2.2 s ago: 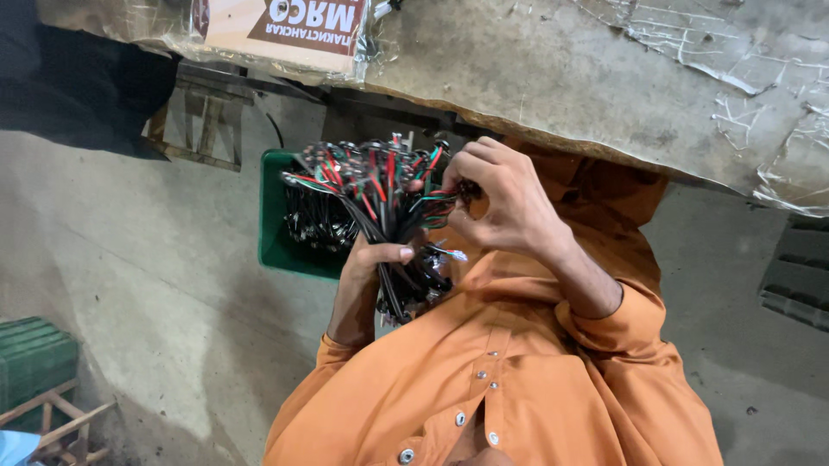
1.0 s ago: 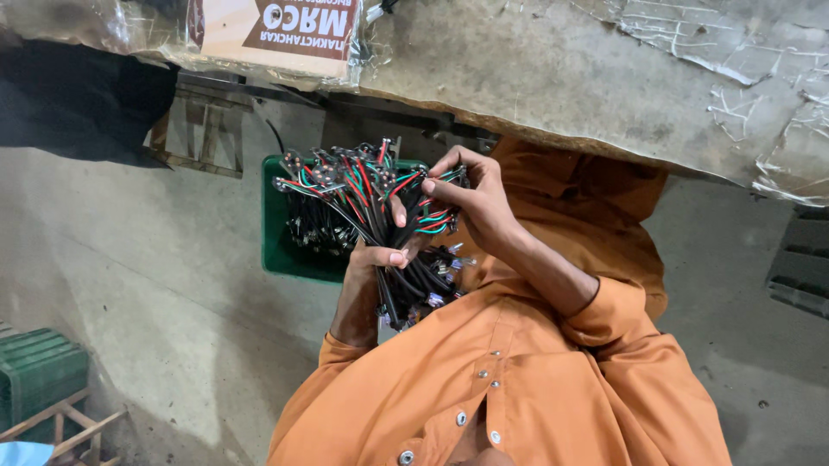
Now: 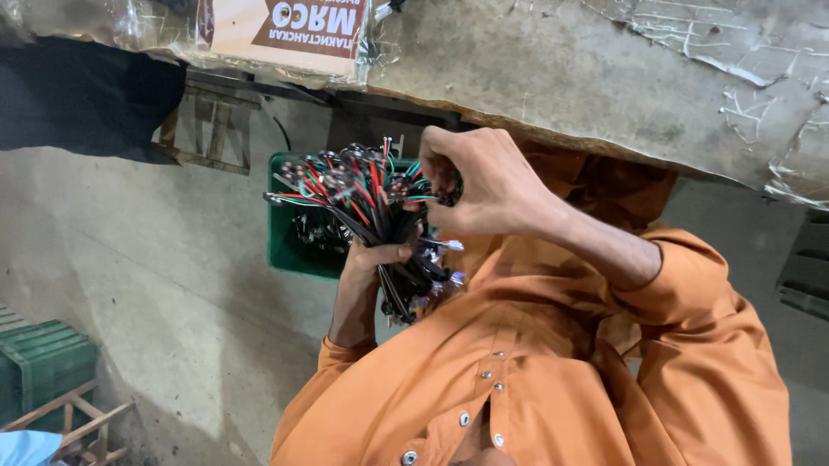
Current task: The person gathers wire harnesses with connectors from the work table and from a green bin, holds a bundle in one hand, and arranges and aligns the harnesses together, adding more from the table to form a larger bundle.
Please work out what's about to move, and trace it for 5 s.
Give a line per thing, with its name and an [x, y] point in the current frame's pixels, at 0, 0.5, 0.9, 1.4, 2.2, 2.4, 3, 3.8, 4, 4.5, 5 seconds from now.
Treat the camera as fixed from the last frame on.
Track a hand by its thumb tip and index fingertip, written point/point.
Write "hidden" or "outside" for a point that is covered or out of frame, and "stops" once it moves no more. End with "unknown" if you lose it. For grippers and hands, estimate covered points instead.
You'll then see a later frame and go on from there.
left hand: [405, 255]/[408, 207] [410, 252]/[410, 221] [417, 248]/[413, 212] [415, 241]/[411, 202] [408, 251]/[406, 215] [406, 253]/[406, 217] [423, 259]/[423, 216] [410, 266]/[412, 235] [414, 268]/[417, 236] [411, 249]/[420, 207] [421, 252]/[420, 222]
right hand: [435, 205]/[441, 175] [453, 175]/[454, 139] [415, 195]/[404, 158] [437, 212]/[434, 193] [481, 175]/[472, 160] [487, 170]/[469, 151] [421, 216]/[425, 176] [441, 178]/[437, 135] [422, 186]/[410, 151] [474, 203]/[484, 186] [445, 169]/[437, 129]

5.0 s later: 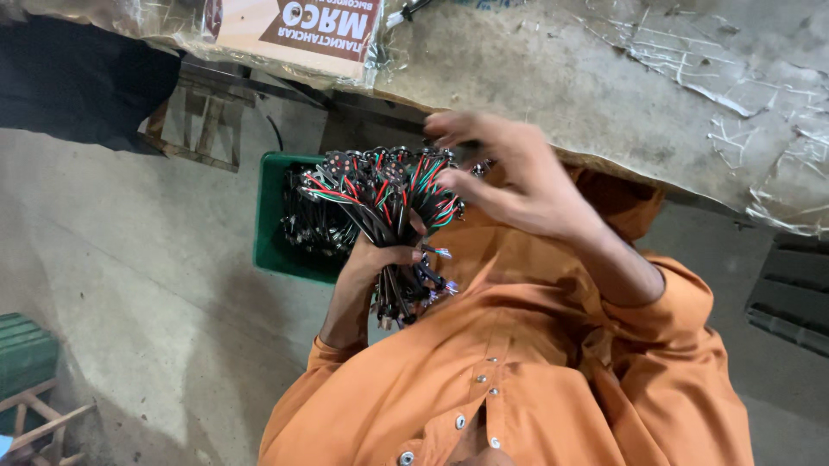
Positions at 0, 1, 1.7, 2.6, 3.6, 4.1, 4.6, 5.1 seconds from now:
bundle of black wire harnesses: [390, 232] [393, 231] [391, 230] [381, 226] [395, 232] [404, 227] stops
left hand: [416, 257]/[416, 228] [410, 264]/[425, 223] [409, 262]/[423, 217] [398, 255]/[409, 206] [406, 261]/[421, 214] [426, 248]/[422, 209] [423, 250]/[427, 196] [438, 241]/[431, 206]
right hand: [450, 175]/[444, 135] [449, 173]/[436, 133] [445, 212]/[458, 192] [471, 217]/[478, 203] [474, 207]/[475, 196] [432, 200]/[432, 152] [466, 198]/[471, 191] [443, 220]/[442, 154]

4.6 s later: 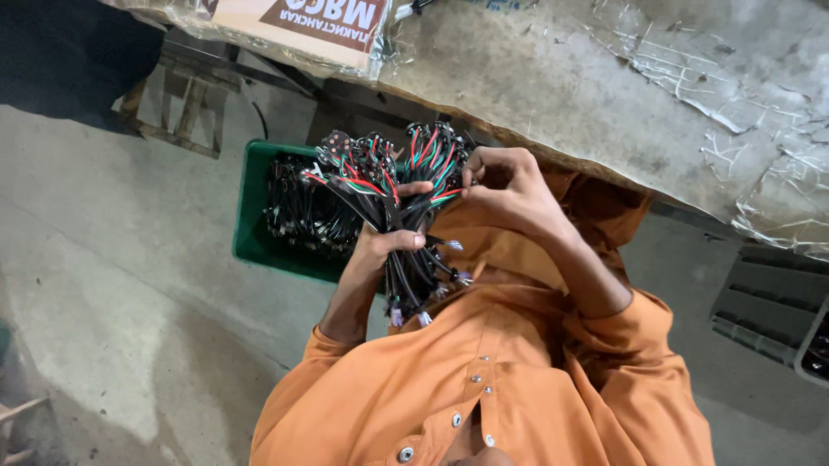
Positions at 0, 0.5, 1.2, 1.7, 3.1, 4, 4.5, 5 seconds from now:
left hand: [418, 246]/[424, 193] [432, 238]/[428, 203] [418, 248]/[415, 212] [410, 252]/[412, 211] [420, 256]/[416, 220] [431, 225]/[425, 196] [433, 233]/[429, 207] [430, 245]/[423, 209]
right hand: [464, 197]/[469, 190] [446, 217]/[450, 151] [481, 176]/[487, 174] [454, 168]/[454, 157] [458, 180]/[457, 167] [409, 212]/[401, 194] [436, 231]/[443, 212] [453, 177]/[467, 167]

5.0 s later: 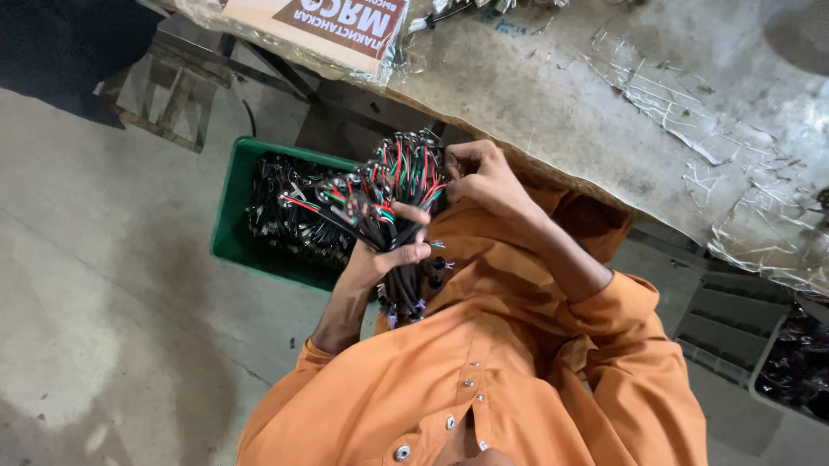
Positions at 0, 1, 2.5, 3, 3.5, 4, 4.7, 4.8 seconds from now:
bundle of black wire harnesses: [396, 230] [396, 225] [404, 234] [401, 235] [400, 232] [393, 228] [384, 219] [383, 218]
left hand: [425, 252]/[419, 215] [428, 240]/[423, 205] [432, 266]/[430, 220] [429, 267]/[425, 237] [431, 250]/[426, 202] [423, 248]/[419, 205] [418, 229]/[407, 199] [417, 233]/[405, 196]
right hand: [451, 186]/[465, 177] [407, 205]/[398, 188] [458, 187]/[465, 187] [450, 176]/[455, 163] [406, 207]/[389, 171] [419, 211]/[418, 197] [414, 212]/[420, 203] [409, 224]/[422, 210]

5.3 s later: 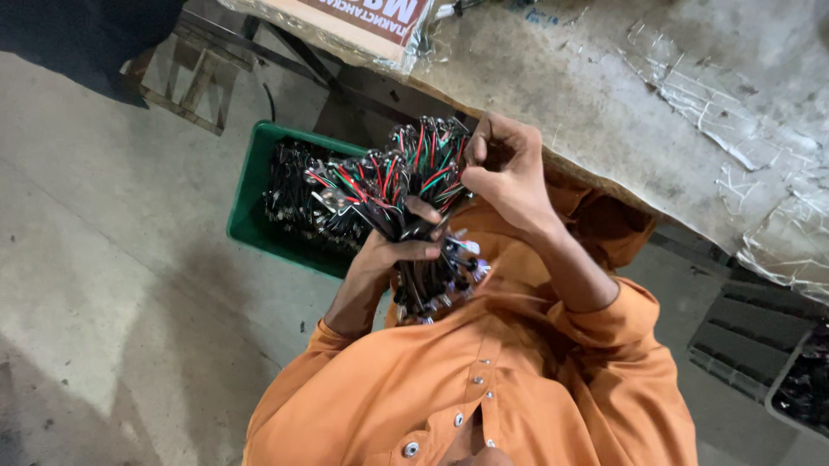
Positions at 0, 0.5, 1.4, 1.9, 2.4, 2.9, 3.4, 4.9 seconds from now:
bundle of black wire harnesses: [411, 225] [418, 221] [413, 218] [418, 224] [411, 217] [414, 220] [426, 222] [422, 196]
left hand: [433, 256]/[433, 222] [447, 243]/[450, 218] [443, 235]/[439, 204] [438, 254]/[434, 230] [443, 236]/[438, 213] [447, 237]/[443, 206] [451, 239]/[453, 219] [454, 216]/[443, 184]
right hand: [465, 172]/[481, 163] [440, 197]/[443, 167] [450, 225]/[460, 211] [470, 174]/[484, 172] [425, 224]/[425, 174] [433, 211]/[414, 173] [426, 205]/[420, 173] [450, 191]/[444, 176]

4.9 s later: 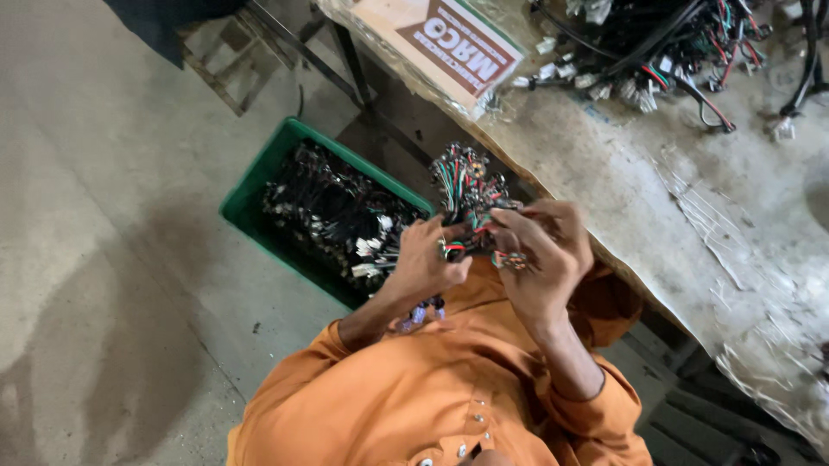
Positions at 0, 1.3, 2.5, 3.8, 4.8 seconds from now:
bundle of black wire harnesses: [453, 230] [458, 225] [431, 242] [450, 255] [452, 253]
left hand: [469, 257]/[467, 226] [465, 246]/[465, 215] [433, 275]/[451, 237] [458, 289]/[468, 261] [473, 274]/[487, 232]
right hand: [491, 233]/[493, 217] [513, 218]/[510, 215] [498, 225]/[511, 220] [508, 266]/[514, 251] [470, 233]/[490, 211]

